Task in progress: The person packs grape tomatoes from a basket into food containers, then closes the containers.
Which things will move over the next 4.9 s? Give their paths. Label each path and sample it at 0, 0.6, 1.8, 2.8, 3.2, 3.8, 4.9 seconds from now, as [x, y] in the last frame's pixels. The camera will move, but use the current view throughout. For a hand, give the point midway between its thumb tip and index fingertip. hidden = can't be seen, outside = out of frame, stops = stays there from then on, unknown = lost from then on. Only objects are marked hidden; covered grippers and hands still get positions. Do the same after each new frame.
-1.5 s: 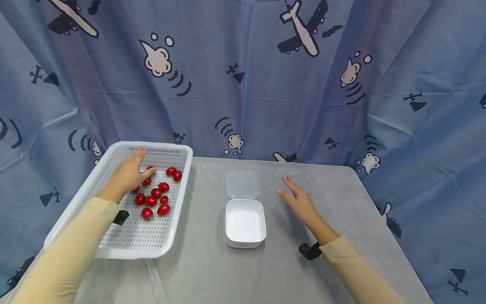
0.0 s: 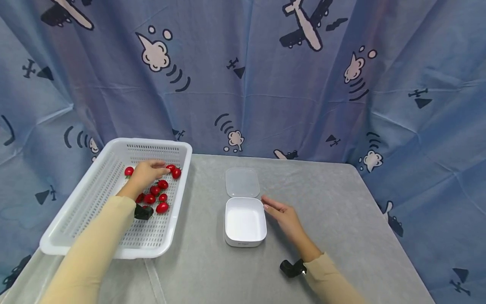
red grape tomato: [176, 173] [176, 173] [178, 173] [177, 172] [175, 168] [176, 156] [219, 202]
left hand: [176, 166] [177, 167] [185, 170] [186, 168] [185, 166] [186, 154] [225, 200]

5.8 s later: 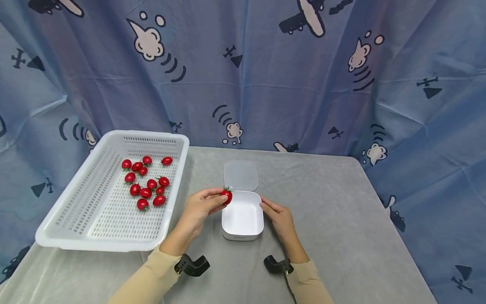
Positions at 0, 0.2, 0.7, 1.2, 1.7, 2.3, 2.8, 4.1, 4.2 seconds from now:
red grape tomato: [226, 197] [231, 198] [240, 199] [245, 207] [248, 208] [250, 209] stops
left hand: [234, 194] [241, 196] [251, 198] [257, 207] [259, 211] [261, 214] [261, 214] [246, 198] [244, 197]

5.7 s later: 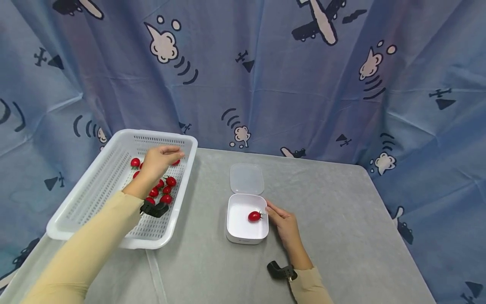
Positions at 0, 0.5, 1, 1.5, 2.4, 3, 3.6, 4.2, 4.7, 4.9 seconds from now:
red grape tomato: [175, 161] [175, 161] [175, 161] [176, 162] [180, 164] [183, 164] [179, 152] [191, 146] [211, 157] [220, 164]
left hand: [191, 150] [181, 154] [181, 155] [182, 156] [188, 161] [192, 164] [188, 151] [199, 145] [218, 157] [227, 164]

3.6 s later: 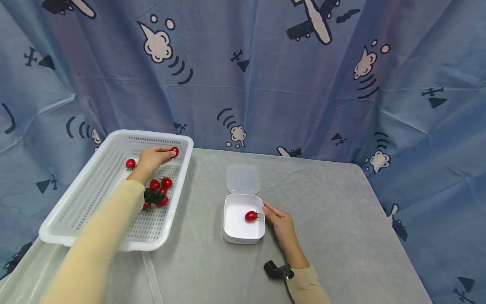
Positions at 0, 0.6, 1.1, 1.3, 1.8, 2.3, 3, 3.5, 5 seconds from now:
red grape tomato: [175, 152] [187, 146] [206, 157] [215, 164] [230, 182] [240, 204] [233, 232] stops
left hand: [183, 151] [194, 146] [214, 157] [223, 164] [237, 182] [248, 204] [254, 213] [252, 212] [163, 149]

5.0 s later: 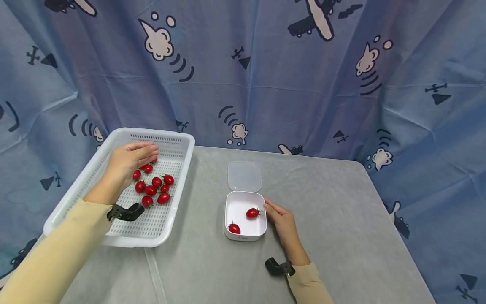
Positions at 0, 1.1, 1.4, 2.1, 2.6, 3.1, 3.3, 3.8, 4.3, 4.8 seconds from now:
red grape tomato: [153, 160] [153, 160] [153, 159] [161, 160] [162, 159] [167, 145] [180, 151] [204, 176] [232, 192] [249, 204]
left hand: [165, 146] [155, 149] [158, 152] [169, 156] [171, 156] [178, 141] [190, 148] [213, 174] [240, 190] [258, 202]

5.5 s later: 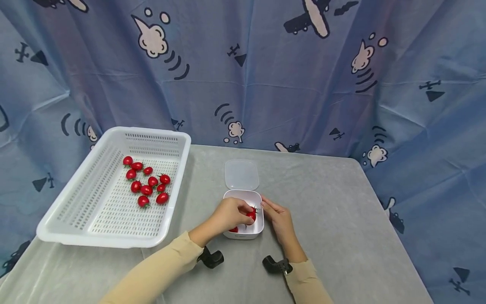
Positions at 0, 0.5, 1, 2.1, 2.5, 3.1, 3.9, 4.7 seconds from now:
red grape tomato: [251, 217] [251, 221] [252, 222] [253, 228] stops
left hand: [261, 218] [260, 223] [261, 225] [243, 195] [201, 165] [165, 151] [172, 166] [177, 174]

